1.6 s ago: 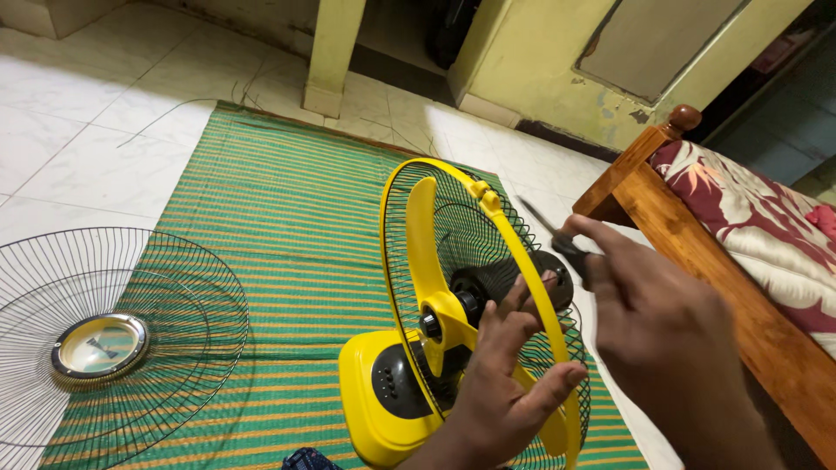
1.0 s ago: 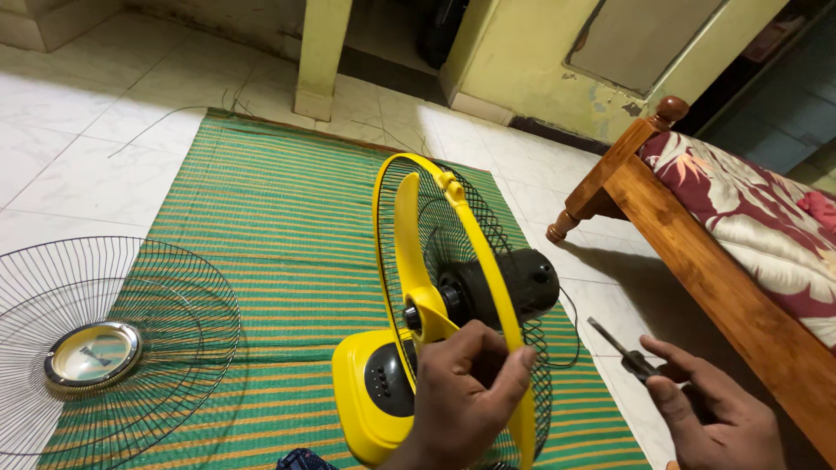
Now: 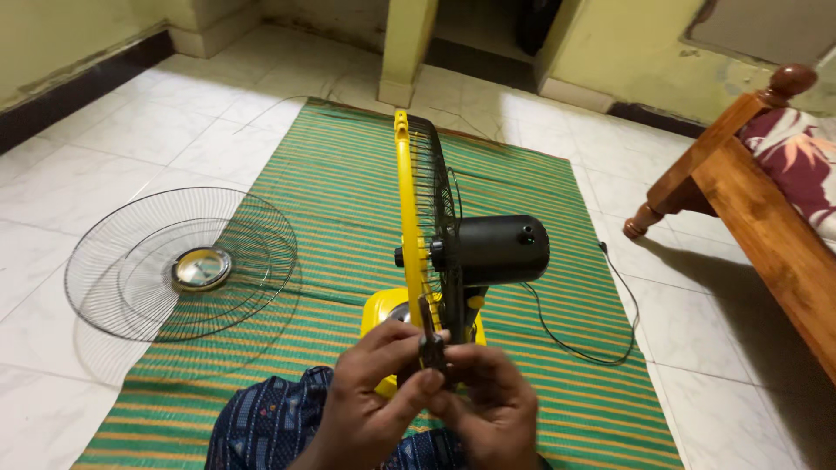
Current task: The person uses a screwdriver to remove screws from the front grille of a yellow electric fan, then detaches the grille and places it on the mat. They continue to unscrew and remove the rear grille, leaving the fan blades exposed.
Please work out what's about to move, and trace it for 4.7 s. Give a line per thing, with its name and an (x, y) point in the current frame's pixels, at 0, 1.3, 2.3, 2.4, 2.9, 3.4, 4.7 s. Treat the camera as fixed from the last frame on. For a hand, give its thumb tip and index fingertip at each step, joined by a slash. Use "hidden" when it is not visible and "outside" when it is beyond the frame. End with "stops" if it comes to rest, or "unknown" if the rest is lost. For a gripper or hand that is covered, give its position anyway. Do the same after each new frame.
black-handled screwdriver: (432, 352) (267, 237) (369, 166) (370, 166) (375, 165) (376, 165) (371, 179)
yellow fan grille rim: (415, 261) (415, 261) (415, 261) (415, 261) (415, 261) (415, 261) (399, 281)
left hand: (433, 373)/(437, 341) (268, 259)/(218, 233) (359, 210)/(357, 197) (358, 209)/(357, 198) (376, 213)/(376, 192) (377, 211)/(377, 190) (375, 228)/(390, 201)
right hand: (438, 393)/(457, 344) (462, 159)/(427, 119) (442, 162)/(422, 120) (442, 162)/(422, 120) (442, 164)/(422, 121) (439, 171)/(426, 120) (402, 136)/(376, 133)

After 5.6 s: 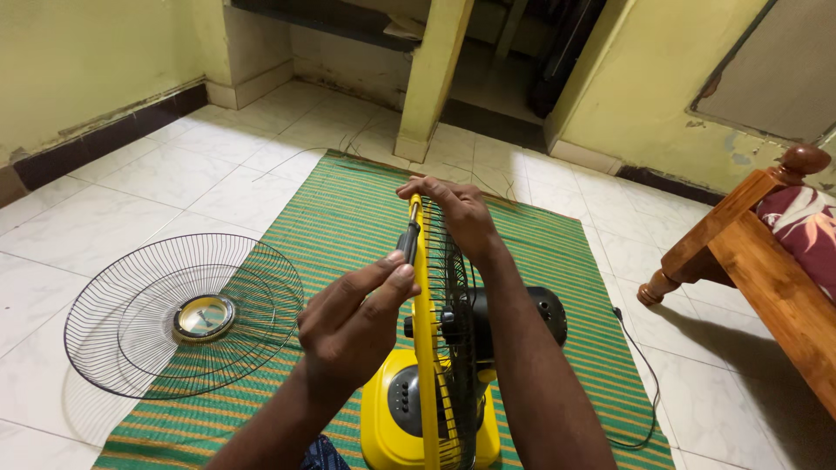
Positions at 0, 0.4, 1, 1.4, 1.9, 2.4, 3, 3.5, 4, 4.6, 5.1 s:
black-handled screwdriver: (409, 242) (395, 248) (387, 253) (388, 256) (399, 250) (410, 252) (404, 248) (404, 249) (395, 246) (409, 242) (409, 239)
left hand: (405, 280)/(407, 268) (398, 275)/(408, 262) (402, 283)/(372, 269) (404, 284)/(377, 271) (422, 284)/(395, 270) (433, 287)/(418, 275) (429, 277)/(407, 267) (427, 279)/(404, 273) (416, 281)/(386, 266) (398, 272)/(415, 263) (406, 278)/(419, 267)
right hand: (429, 179)/(404, 194) (428, 180)/(404, 195) (429, 180)/(405, 193) (429, 181)/(405, 195) (426, 181)/(403, 194) (424, 181)/(402, 192) (420, 185)/(400, 191) (413, 191)/(399, 192) (414, 190)/(400, 189) (415, 192)/(404, 168) (414, 191)/(404, 165)

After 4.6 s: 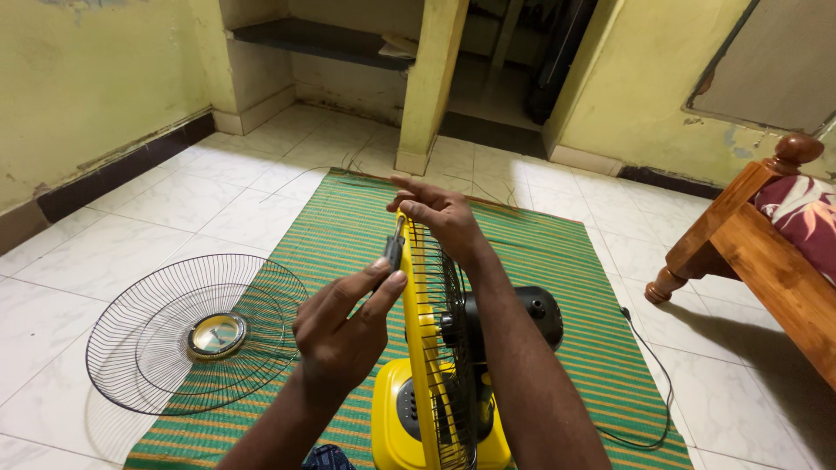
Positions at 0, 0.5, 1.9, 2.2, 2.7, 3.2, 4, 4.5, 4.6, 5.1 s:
black-handled screwdriver: (393, 253) (394, 250) (306, 299) (283, 280) (305, 306) hidden hidden hidden hidden hidden
yellow fan grille rim: (417, 359) (416, 359) (419, 327) (411, 316) (326, 299) (396, 326) (426, 335) (421, 334) stops
left hand: (385, 283)/(400, 273) (394, 288)/(405, 277) (310, 325)/(282, 323) (285, 310)/(264, 304) (319, 314)/(319, 294) (439, 332)/(420, 334) (444, 305)/(433, 312) (439, 302)/(441, 310) (438, 299)/(440, 314) (444, 333)/(429, 338)
right hand: (403, 204)/(393, 182) (402, 204)/(392, 180) (412, 209)/(396, 197) (426, 209)/(408, 191) (425, 197)/(420, 168) (458, 339)/(463, 287) (456, 332)/(459, 289) stops

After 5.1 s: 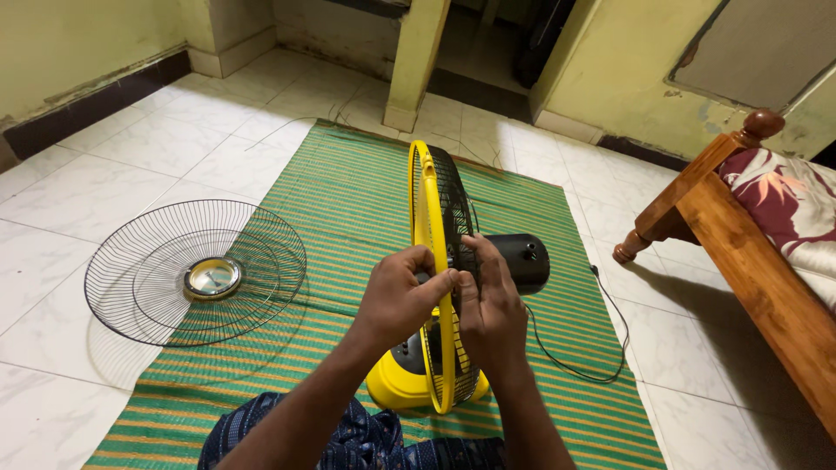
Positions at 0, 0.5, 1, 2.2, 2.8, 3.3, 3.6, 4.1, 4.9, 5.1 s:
black-handled screwdriver: hidden hidden hidden hidden (521, 314) (535, 250) (578, 346) (538, 420) (548, 348) (504, 359)
yellow fan grille rim: (431, 278) (427, 278) (423, 275) (442, 273) (442, 273) (441, 259) (442, 253) (441, 271) (456, 267) (466, 260)
left hand: (456, 275)/(440, 280) (451, 278)/(429, 283) (448, 326)/(435, 325) (422, 438)/(411, 355) (425, 272)/(425, 220) (440, 220)/(448, 176) (456, 342)/(447, 291) (469, 346)/(477, 306) (458, 261)/(477, 258) (464, 241)/(482, 236)
right hand: (466, 272)/(472, 236) (463, 273)/(467, 238) (459, 271)/(461, 241) (500, 359)/(508, 327) (523, 336)/(549, 322) (552, 275)/(578, 264) (603, 382)/(617, 374) (575, 436)/(547, 411) (545, 367)/(561, 344) (502, 375)/(521, 358)

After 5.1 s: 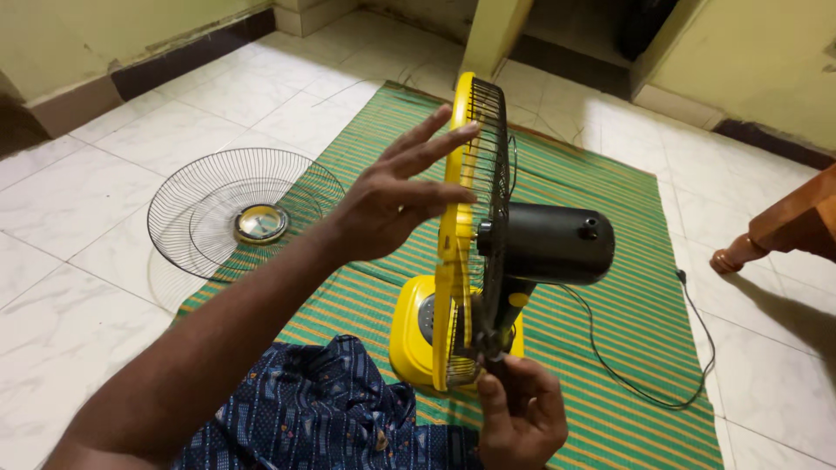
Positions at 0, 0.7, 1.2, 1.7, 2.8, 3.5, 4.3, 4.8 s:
black-handled screwdriver: (492, 358) (506, 381) (493, 248) (439, 230) (419, 233) (408, 223) (401, 208) (425, 222)
yellow fan grille rim: (453, 232) (446, 239) (407, 238) (397, 230) (401, 227) stops
left hand: (449, 207)/(469, 203) (449, 146)/(459, 101) (430, 221)/(411, 140) (415, 212)/(400, 137) (410, 217)/(408, 142) (402, 213)/(405, 140) (401, 206)/(406, 142) (408, 208)/(407, 141)
right hand: (487, 375)/(514, 359) (501, 391)/(525, 376) (489, 278)/(518, 277) (441, 230)/(461, 234) (420, 232)/(430, 230) (396, 234)/(418, 219) (405, 233)/(396, 225) (414, 236)/(443, 211)

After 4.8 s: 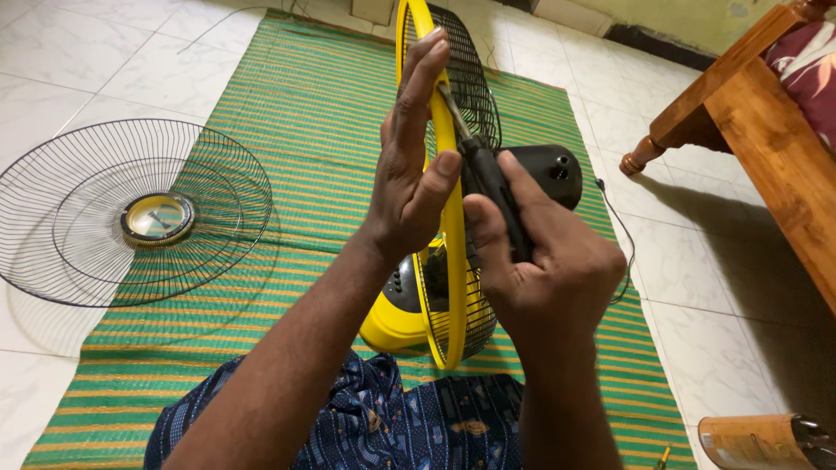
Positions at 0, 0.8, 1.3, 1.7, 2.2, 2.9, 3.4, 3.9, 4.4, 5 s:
black-handled screwdriver: (486, 174) (483, 180) (482, 184) (486, 178) (484, 175) (493, 159) (500, 140) (594, 94) (502, 111) (496, 111)
yellow fan grille rim: (432, 180) (428, 174) (429, 181) (437, 189) (432, 193) (432, 199) (442, 214) (449, 212) (452, 216) (444, 206)
left hand: (454, 157)/(433, 61) (457, 160)/(428, 62) (456, 161)/(433, 57) (465, 161)/(443, 57) (464, 161)/(447, 62) (471, 155)/(449, 61) (479, 161)/(457, 54) (495, 147)/(447, 69) (474, 126)/(446, 57) (461, 114)/(430, 57)
right hand: (474, 195)/(509, 155) (480, 207)/(498, 159) (474, 205)/(498, 155) (476, 191)/(501, 153) (474, 187)/(499, 145) (480, 197)/(472, 143) (522, 170)/(507, 150) (574, 108)/(599, 73) (496, 118)/(502, 99) (490, 119)/(499, 101)

